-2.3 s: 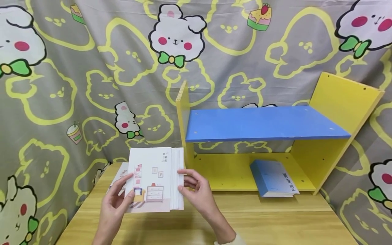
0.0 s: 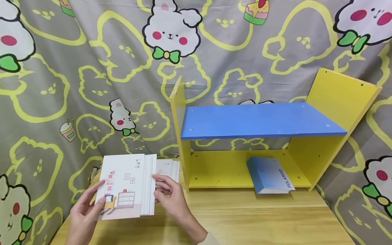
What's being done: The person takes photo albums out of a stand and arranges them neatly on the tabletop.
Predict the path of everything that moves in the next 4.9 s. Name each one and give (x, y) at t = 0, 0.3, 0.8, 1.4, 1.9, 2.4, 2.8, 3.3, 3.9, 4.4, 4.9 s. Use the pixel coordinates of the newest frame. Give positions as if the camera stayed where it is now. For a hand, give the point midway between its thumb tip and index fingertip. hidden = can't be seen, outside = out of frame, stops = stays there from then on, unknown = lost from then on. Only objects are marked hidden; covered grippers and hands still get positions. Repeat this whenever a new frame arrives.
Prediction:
stack of white illustrated photo albums: (127, 186) (125, 188) (121, 192) (118, 194) (113, 196) (109, 197) (106, 198) (106, 200) (102, 205) (100, 207) (101, 209)
left hand: (102, 192) (100, 193) (98, 195) (94, 198) (88, 201) (84, 202) (80, 203) (81, 204) (76, 209) (75, 211) (76, 213)
right hand: (152, 186) (149, 188) (147, 192) (143, 194) (138, 197) (134, 199) (131, 201) (129, 203) (124, 207) (122, 209) (121, 212)

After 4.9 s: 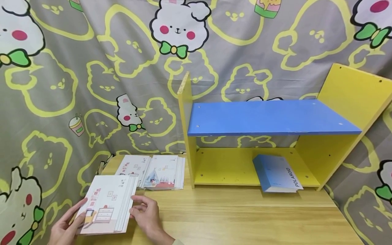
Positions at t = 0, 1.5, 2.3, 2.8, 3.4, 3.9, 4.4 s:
stack of white illustrated photo albums: (109, 203) (110, 211) (113, 214) stops
left hand: (84, 206) (87, 212) (91, 217) (92, 219) (95, 216) stops
right hand: (128, 207) (129, 214) (131, 218) (131, 219) (132, 219) (136, 216) (138, 214)

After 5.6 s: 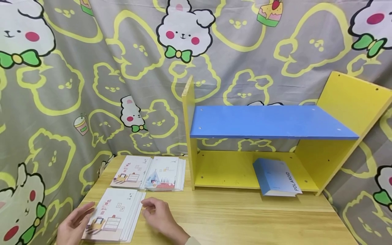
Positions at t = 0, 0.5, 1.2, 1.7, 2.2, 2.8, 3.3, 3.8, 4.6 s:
left hand: (91, 210) (97, 204) (116, 198) (127, 192) (142, 185) (153, 180) (167, 176) (176, 176) (188, 176)
right hand: (141, 210) (146, 203) (153, 199) (162, 197) (171, 192) (181, 189) (192, 186) (199, 184) (212, 183)

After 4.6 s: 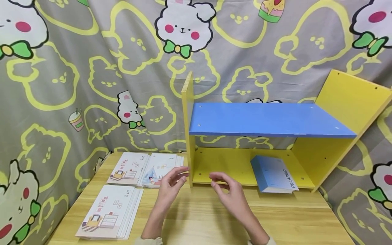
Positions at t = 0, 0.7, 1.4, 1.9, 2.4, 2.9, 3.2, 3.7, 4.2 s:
left hand: (187, 174) (201, 177) (216, 181) (227, 180) (235, 183) (243, 183) (246, 183) (251, 184) (256, 185)
right hand: (210, 181) (223, 181) (233, 183) (242, 181) (251, 180) (260, 180) (265, 181) (274, 182) (282, 182)

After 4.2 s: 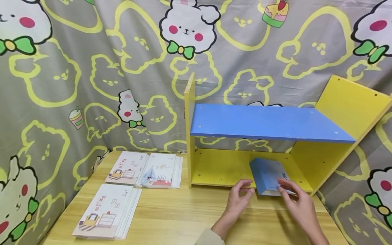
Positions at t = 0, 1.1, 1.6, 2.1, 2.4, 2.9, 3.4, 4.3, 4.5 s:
left hand: (256, 188) (266, 187) (267, 186) (268, 185) (269, 184) (270, 185) (269, 186) stops
right hand: (281, 185) (296, 189) (296, 190) (293, 189) (292, 188) (291, 188) (292, 189) (297, 191) (297, 190)

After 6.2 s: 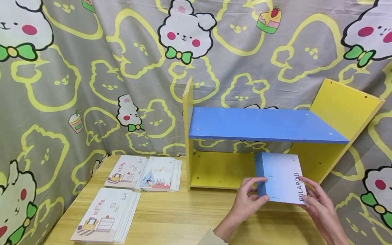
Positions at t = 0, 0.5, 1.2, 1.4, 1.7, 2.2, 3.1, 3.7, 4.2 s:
blue Polaroid photo album: (279, 178) (282, 178) (285, 178) (285, 177) (285, 177) (282, 175) (269, 167) (263, 166) (254, 166)
left hand: (271, 191) (272, 191) (273, 191) (272, 190) (270, 190) (267, 189) (254, 183) (246, 181) (238, 181)
right hand: (304, 187) (307, 188) (313, 188) (314, 188) (313, 188) (310, 185) (299, 176) (290, 177) (280, 176)

